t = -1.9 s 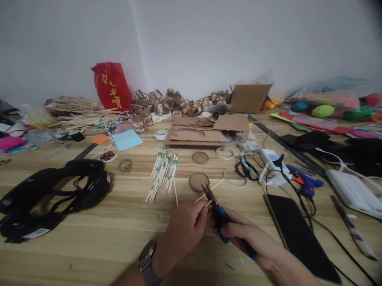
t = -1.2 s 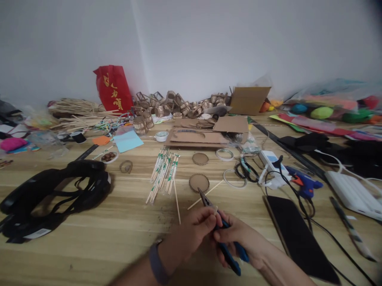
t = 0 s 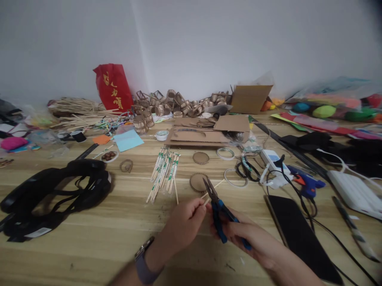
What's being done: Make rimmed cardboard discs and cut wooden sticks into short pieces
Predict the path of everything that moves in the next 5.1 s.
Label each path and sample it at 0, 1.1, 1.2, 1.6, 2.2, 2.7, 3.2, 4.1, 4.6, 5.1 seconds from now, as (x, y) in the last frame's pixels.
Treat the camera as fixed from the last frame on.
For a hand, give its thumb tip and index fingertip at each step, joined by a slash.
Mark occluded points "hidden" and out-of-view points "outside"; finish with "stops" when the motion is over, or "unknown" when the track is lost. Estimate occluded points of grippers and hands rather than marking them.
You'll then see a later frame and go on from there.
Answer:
blue-handled needle-nose pliers: (218, 207) (215, 213) (215, 213) (215, 213) (215, 213) (221, 209) (231, 200) (225, 193) (223, 209) (224, 210)
short wooden stick: (206, 203) (204, 205) (204, 205) (204, 205) (205, 206) (211, 204) (211, 199) (210, 191) (212, 200) (212, 202)
left hand: (205, 206)/(211, 214) (202, 205)/(201, 220) (202, 206)/(201, 221) (202, 207)/(199, 220) (203, 208)/(201, 222) (209, 208)/(212, 213) (215, 195)/(218, 195) (210, 191)/(216, 199) (212, 196)/(216, 208) (211, 201)/(211, 215)
right hand: (225, 233)/(207, 211) (229, 245)/(205, 216) (229, 245)/(205, 214) (230, 247)/(204, 218) (230, 246)/(206, 221) (223, 229)/(215, 221) (232, 215)/(230, 213) (220, 205)/(218, 199) (230, 234)/(218, 222) (235, 239)/(221, 224)

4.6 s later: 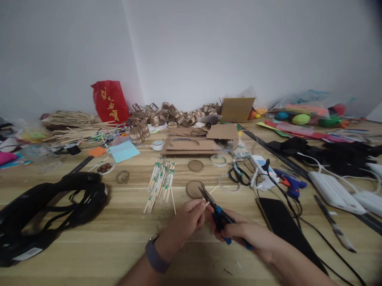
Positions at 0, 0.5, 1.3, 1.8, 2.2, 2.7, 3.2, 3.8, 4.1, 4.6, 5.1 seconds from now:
blue-handled needle-nose pliers: (217, 212) (218, 213) (218, 200) (208, 197) (210, 210) (211, 213) (213, 208) (212, 207) (214, 205) stops
short wooden stick: (207, 205) (207, 207) (195, 196) (186, 199) (189, 201) (193, 210) (195, 210) (198, 209) (200, 208) (202, 206) (202, 210)
long wooden stick: (210, 193) (210, 193) (210, 193) (210, 193) (210, 193) (210, 193) (202, 214) (193, 187) (192, 181) (190, 181) (192, 184)
left hand: (206, 201)/(211, 212) (206, 206)/(207, 220) (191, 196)/(194, 206) (181, 202)/(184, 207) (185, 204)/(187, 209) (192, 214)/(192, 219) (198, 221)/(198, 232) (202, 203)/(202, 214) (207, 206)/(205, 215) (207, 205)/(208, 209) (206, 203)/(209, 205)
right hand: (225, 236)/(213, 225) (229, 240)/(216, 227) (210, 204)/(215, 211) (215, 195)/(207, 196) (210, 201)/(209, 202) (211, 201)/(212, 203) (213, 195)/(215, 198) (204, 215)/(205, 211) (205, 215)/(208, 210) (204, 209)/(207, 207) (204, 209)/(203, 205)

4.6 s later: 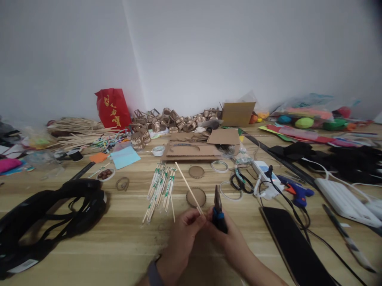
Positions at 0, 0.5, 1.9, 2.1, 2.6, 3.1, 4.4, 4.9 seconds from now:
blue-handled needle-nose pliers: (218, 215) (217, 216) (228, 235) (226, 237) (223, 237) (221, 237) stops
short wooden stick: (202, 216) (202, 220) (198, 229) (202, 234) (204, 240) (204, 240) (205, 236) (205, 233)
long wooden stick: (190, 189) (192, 192) (202, 204) (207, 209) (209, 216) (211, 216) (213, 216) (214, 215)
left hand: (207, 215)/(209, 219) (206, 214)/(209, 214) (207, 224)/(203, 231) (211, 229)/(208, 236) (213, 234)/(212, 241) (214, 235)/(214, 243) (213, 230)/(213, 241) (213, 230)/(210, 241)
right hand: (204, 220)/(208, 217) (204, 220)/(203, 215) (243, 260)/(226, 249) (241, 262)/(223, 250) unknown

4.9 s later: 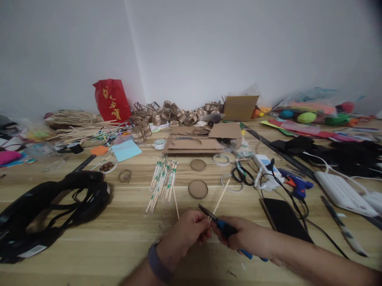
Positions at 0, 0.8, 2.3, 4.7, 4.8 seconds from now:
blue-handled needle-nose pliers: (222, 226) (225, 204) (210, 216) hidden (223, 224)
long wooden stick: (217, 206) (202, 187) (225, 200) (213, 210) (213, 210)
left hand: (216, 220)/(213, 230) (193, 200)/(194, 212) (199, 215)/(206, 214) (217, 220)/(213, 229) (218, 221)/(214, 230)
right hand: (234, 247)/(222, 238) (219, 209)/(216, 206) (217, 227)/(203, 207) unknown

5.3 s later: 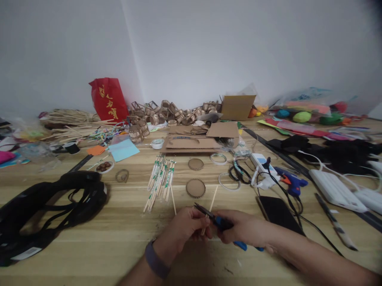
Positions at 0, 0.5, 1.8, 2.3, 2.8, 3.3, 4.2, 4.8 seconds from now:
blue-handled needle-nose pliers: (220, 222) (219, 222) (217, 219) (222, 209) (208, 201) (211, 199) (216, 212) (211, 209)
long wooden stick: (211, 208) (211, 208) (210, 205) (191, 185) (200, 204) hidden hidden (197, 193)
left hand: (214, 220)/(210, 229) (215, 219)/(210, 229) (210, 213)/(209, 226) (193, 195)/(196, 203) (196, 207)/(201, 211) (200, 213)/(203, 220) (214, 213)/(210, 223) (203, 202)/(205, 210)
right hand: (229, 243)/(215, 235) (220, 234)/(211, 235) (216, 232)/(210, 232) (221, 219)/(216, 216) (208, 204)/(206, 202) (210, 202)/(212, 204) (212, 215)/(199, 199) (204, 215)/(202, 206)

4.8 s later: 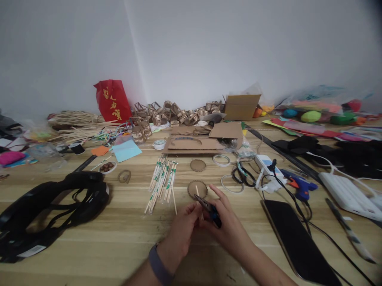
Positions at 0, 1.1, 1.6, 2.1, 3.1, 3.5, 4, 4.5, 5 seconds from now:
blue-handled needle-nose pliers: (213, 212) (214, 211) (205, 217) (225, 216) (224, 219) (222, 221) stops
short wooden stick: hidden (196, 204) (193, 200) (194, 206) (204, 218) stops
long wooden stick: (198, 195) (192, 194) (193, 194) (195, 198) (207, 213) stops
left hand: (204, 204)/(206, 213) (200, 200)/(201, 202) (198, 200)/(202, 204) (202, 205)/(201, 212) (214, 221)/(210, 222) (213, 223)/(211, 225) (214, 224)/(212, 226) (213, 223)/(212, 227) (214, 221)/(210, 226)
right hand: (206, 219)/(203, 209) (207, 209)/(205, 216) (205, 232)/(201, 225) (235, 240)/(228, 233) (239, 244)/(224, 235) (240, 247)/(220, 233) (242, 247)/(219, 236) (239, 244)/(216, 230) (238, 249)/(221, 239)

